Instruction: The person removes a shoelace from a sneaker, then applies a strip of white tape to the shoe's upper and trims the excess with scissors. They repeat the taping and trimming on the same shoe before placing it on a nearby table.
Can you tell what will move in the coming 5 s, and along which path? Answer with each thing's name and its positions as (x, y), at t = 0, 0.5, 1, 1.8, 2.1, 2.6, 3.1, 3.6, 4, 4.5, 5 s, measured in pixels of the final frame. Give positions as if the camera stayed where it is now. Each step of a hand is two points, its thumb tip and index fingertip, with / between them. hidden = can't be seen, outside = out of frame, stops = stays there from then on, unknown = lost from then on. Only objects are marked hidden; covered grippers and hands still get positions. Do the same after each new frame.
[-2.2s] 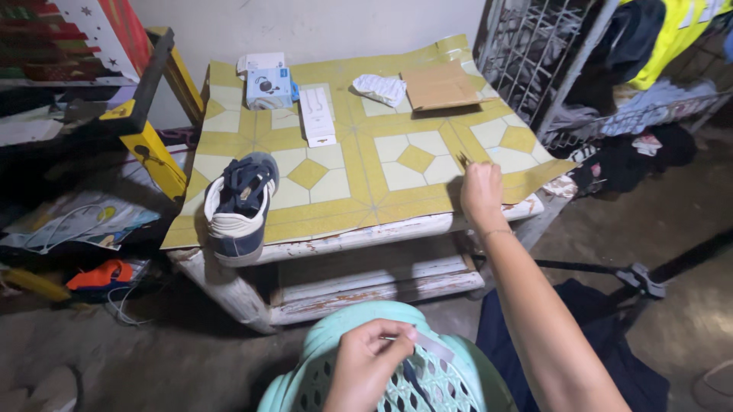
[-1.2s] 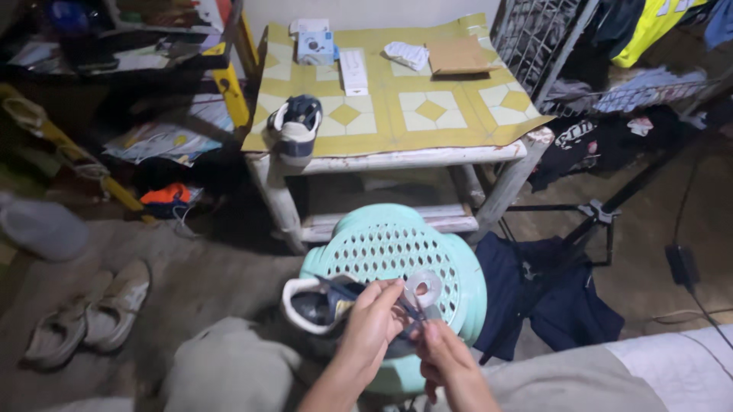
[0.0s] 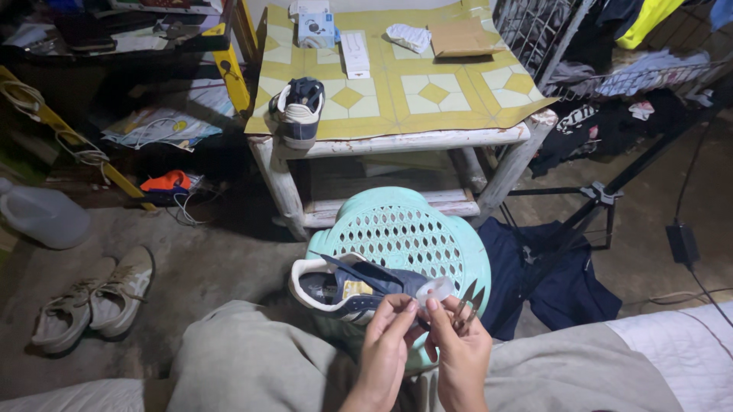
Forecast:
small metal thread snips: (465, 308) (467, 303) (468, 302) (419, 319) (419, 319) (420, 318) (418, 314) (449, 290) (432, 213) (381, 130) (381, 154)
roll of clear tape: (435, 292) (433, 294) (433, 295) (425, 287) (427, 290) (430, 294) (431, 293) (426, 282) (413, 221) (394, 127) (361, 114)
dark navy shoelace: (421, 324) (424, 326) (423, 321) (443, 322) (444, 322) (447, 324) (447, 323) (415, 310) (409, 264) (403, 250) (401, 251)
left hand: (408, 310)/(414, 310) (409, 314)/(414, 308) (408, 310)/(412, 309) (402, 302)/(411, 286) (405, 305)/(416, 290) (408, 304)/(418, 294) (406, 304)/(414, 298) (399, 294)/(408, 288) (386, 244)/(391, 241) (389, 228)/(396, 228) (384, 228)/(395, 230)
right hand: (435, 307)/(436, 300) (437, 304)/(433, 298) (437, 305)/(437, 305) (434, 330)/(427, 355) (435, 331)/(426, 353) (431, 329)/(419, 350) (427, 325)/(417, 348) (426, 305)/(428, 296) (410, 228)/(413, 230) (393, 143)/(401, 136) (390, 171)/(395, 156)

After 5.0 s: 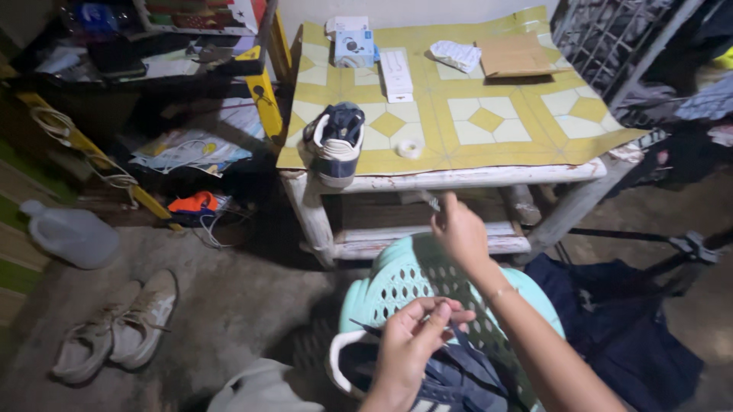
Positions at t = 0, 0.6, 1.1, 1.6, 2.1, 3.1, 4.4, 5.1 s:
small metal thread snips: (432, 203) (449, 174) (445, 163) stops
dark navy shoelace: (463, 341) (458, 358) (457, 359) (465, 357) outside outside outside (422, 406)
left hand: (442, 309)/(454, 310) (447, 313)/(456, 322) (447, 317)/(455, 320) (447, 318)/(459, 325) (484, 386)/(487, 374) (427, 401)/(423, 391) (467, 408)/(472, 394) (406, 396)/(424, 385)
right hand: (440, 219)/(446, 202) (447, 188)/(456, 186) (441, 177)/(460, 166) (469, 294)/(452, 288) (492, 388)/(477, 379) outside outside/(464, 404) (497, 384)/(490, 388)

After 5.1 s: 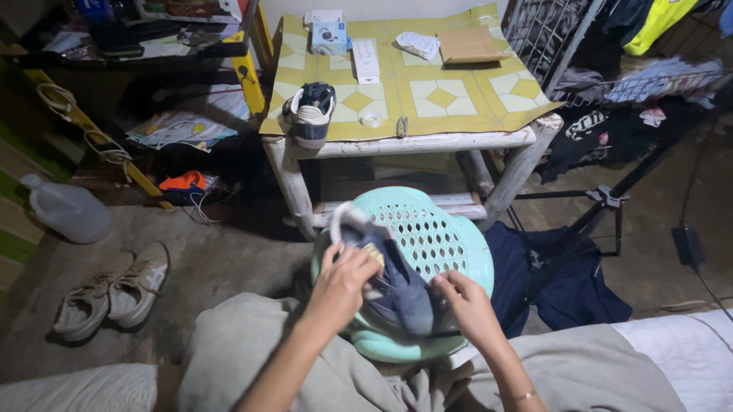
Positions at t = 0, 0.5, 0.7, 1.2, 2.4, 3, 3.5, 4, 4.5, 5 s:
navy sneaker with white trim: (385, 272) (401, 272) (400, 273) (398, 274) (400, 271) (401, 270) (401, 271) (401, 270) (403, 273) (400, 262)
dark navy shoelace: (376, 286) (367, 280) (364, 278) (358, 273) (413, 305) (415, 304) (416, 304) (414, 303) (413, 301) (460, 330)
left hand: (364, 281)/(377, 271) (406, 281)/(394, 262) (404, 269)/(394, 257) (321, 237)/(333, 243) (409, 313)/(405, 299) (410, 311)/(406, 297) (412, 311)/(409, 297) (410, 312)/(408, 297) (406, 301)/(410, 294) (409, 293)/(409, 282)
right hand: (437, 281)/(434, 288) (430, 293)/(422, 305) (429, 293)/(421, 305) (434, 289)/(425, 302) (416, 311)/(425, 308) (423, 309)/(426, 305) (425, 308)/(427, 311) (422, 304)/(426, 308) (413, 304)/(428, 284) (384, 327)/(429, 274)

